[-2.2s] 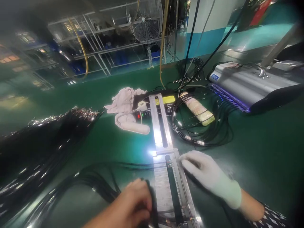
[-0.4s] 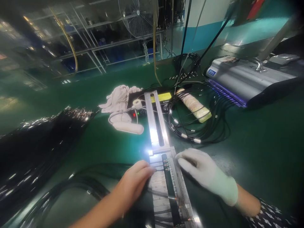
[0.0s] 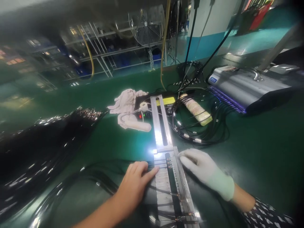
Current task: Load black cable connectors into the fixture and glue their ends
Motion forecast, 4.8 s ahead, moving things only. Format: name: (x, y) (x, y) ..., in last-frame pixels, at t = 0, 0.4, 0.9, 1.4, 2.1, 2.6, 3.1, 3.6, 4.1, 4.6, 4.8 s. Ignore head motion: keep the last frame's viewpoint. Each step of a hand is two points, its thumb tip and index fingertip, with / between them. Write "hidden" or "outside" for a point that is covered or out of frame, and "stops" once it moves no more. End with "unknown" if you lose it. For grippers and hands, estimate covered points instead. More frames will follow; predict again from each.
looped bundle of black cables: (85, 174) (85, 174) (85, 174) (85, 174) (85, 174) (85, 174) (74, 180) (80, 176) stops
black cable with connector: hidden (170, 182) (158, 184) (157, 171) (157, 172) (155, 175) (155, 175) hidden hidden hidden hidden
black cable with connector: hidden hidden hidden hidden hidden hidden hidden (164, 196) (166, 197) (155, 185) (157, 185)
left hand: (141, 174)/(155, 167) (168, 193)/(171, 193) (127, 181)/(132, 176) (145, 177)/(156, 173) (145, 177)/(155, 173) (139, 195)/(147, 188) (129, 207)/(131, 211) (162, 197)/(166, 192) (163, 198)/(167, 196) (130, 183)/(137, 180) (149, 187)/(154, 188)
right hand: (179, 156)/(175, 160) (181, 178)/(178, 178) (177, 184)/(179, 191) (182, 160)/(177, 156) (182, 160)/(177, 160) (183, 162)/(180, 164) (182, 165)/(179, 166) (171, 198)/(173, 200) (174, 206)/(177, 204) (172, 186)/(179, 199) (178, 177)/(183, 187)

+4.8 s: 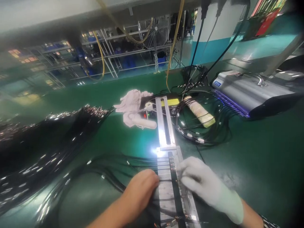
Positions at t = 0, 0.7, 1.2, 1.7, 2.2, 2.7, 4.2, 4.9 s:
black cable with connector: (159, 181) (161, 172) (159, 173) (159, 174) hidden hidden hidden hidden
black cable with connector: hidden hidden hidden (159, 186) (161, 177) (161, 178) hidden hidden
left hand: (152, 182)/(156, 183) (151, 176)/(159, 171) (143, 182)/(157, 173) (152, 184)/(156, 190) (145, 180)/(159, 177) (149, 179)/(160, 179) (150, 187)/(161, 180) (150, 185)/(159, 182)
right hand: (180, 173)/(185, 183) (185, 156)/(185, 164) (184, 157)/(186, 167) (187, 163)/(188, 174) (186, 163)/(187, 174) (186, 163)/(188, 174) stops

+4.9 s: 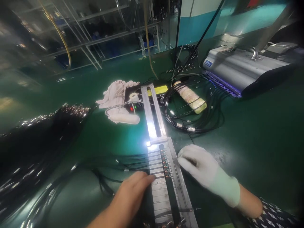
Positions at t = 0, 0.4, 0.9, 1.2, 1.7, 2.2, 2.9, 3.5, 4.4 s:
black cable with connector: hidden hidden (142, 226) (150, 189) (155, 183) (157, 184) (153, 185) hidden hidden
left hand: (141, 184)/(151, 179) (136, 197)/(149, 182) (132, 223)/(134, 225) (136, 196)/(141, 200) (145, 187)/(154, 183) (141, 193)/(155, 181) (136, 217)/(146, 204) (150, 199)/(160, 189) (147, 198)/(158, 185)
right hand: (177, 156)/(182, 168) (177, 158)/(182, 169) (180, 165)/(183, 176) (180, 164)/(183, 176) (179, 164)/(184, 176) (179, 163)/(184, 175) (186, 221)/(179, 217) (187, 163)/(184, 169) (179, 172)/(177, 167)

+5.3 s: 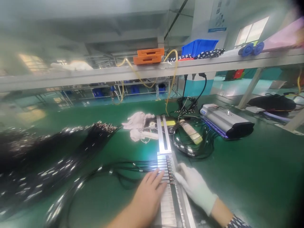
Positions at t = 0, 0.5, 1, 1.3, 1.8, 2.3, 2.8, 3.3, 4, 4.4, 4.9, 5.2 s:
looped bundle of black cables: (69, 193) (68, 196) (68, 201) (67, 204) (90, 182) stops
black cable with connector: hidden hidden hidden hidden (159, 201) (162, 188) (162, 188) (161, 190) hidden hidden hidden hidden
black cable with connector: hidden hidden hidden hidden (164, 214) (164, 214) (164, 214) (164, 214) (165, 188) (165, 187) (162, 194) (160, 194)
right hand: (176, 172)/(175, 173) (183, 174)/(178, 175) (181, 175)/(177, 177) (182, 176)/(178, 179) (182, 177)/(178, 180) (181, 176)/(178, 180) (181, 177)/(178, 181) (181, 177)/(178, 181) (181, 177)/(178, 181) (181, 177)/(178, 181) (182, 178)/(179, 182) (182, 179)/(179, 182)

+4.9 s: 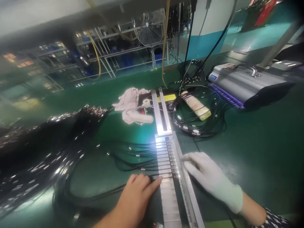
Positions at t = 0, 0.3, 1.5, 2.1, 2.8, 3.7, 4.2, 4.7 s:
black cable with connector: hidden hidden hidden hidden hidden hidden (153, 206) (169, 193)
left hand: (145, 190)/(158, 178) (138, 218)/(139, 221) (155, 189)/(165, 181) (152, 193)/(163, 189) (146, 197)/(160, 187) unknown

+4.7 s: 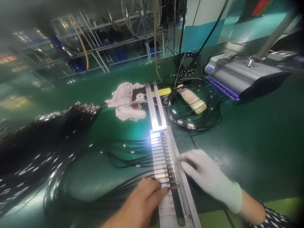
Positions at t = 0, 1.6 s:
black cable with connector: (164, 188) (157, 189)

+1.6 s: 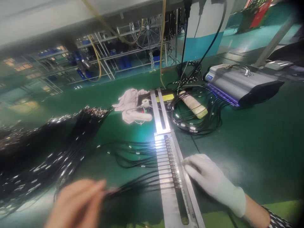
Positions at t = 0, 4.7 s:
right hand: (184, 165)/(180, 168) (187, 171)/(184, 175)

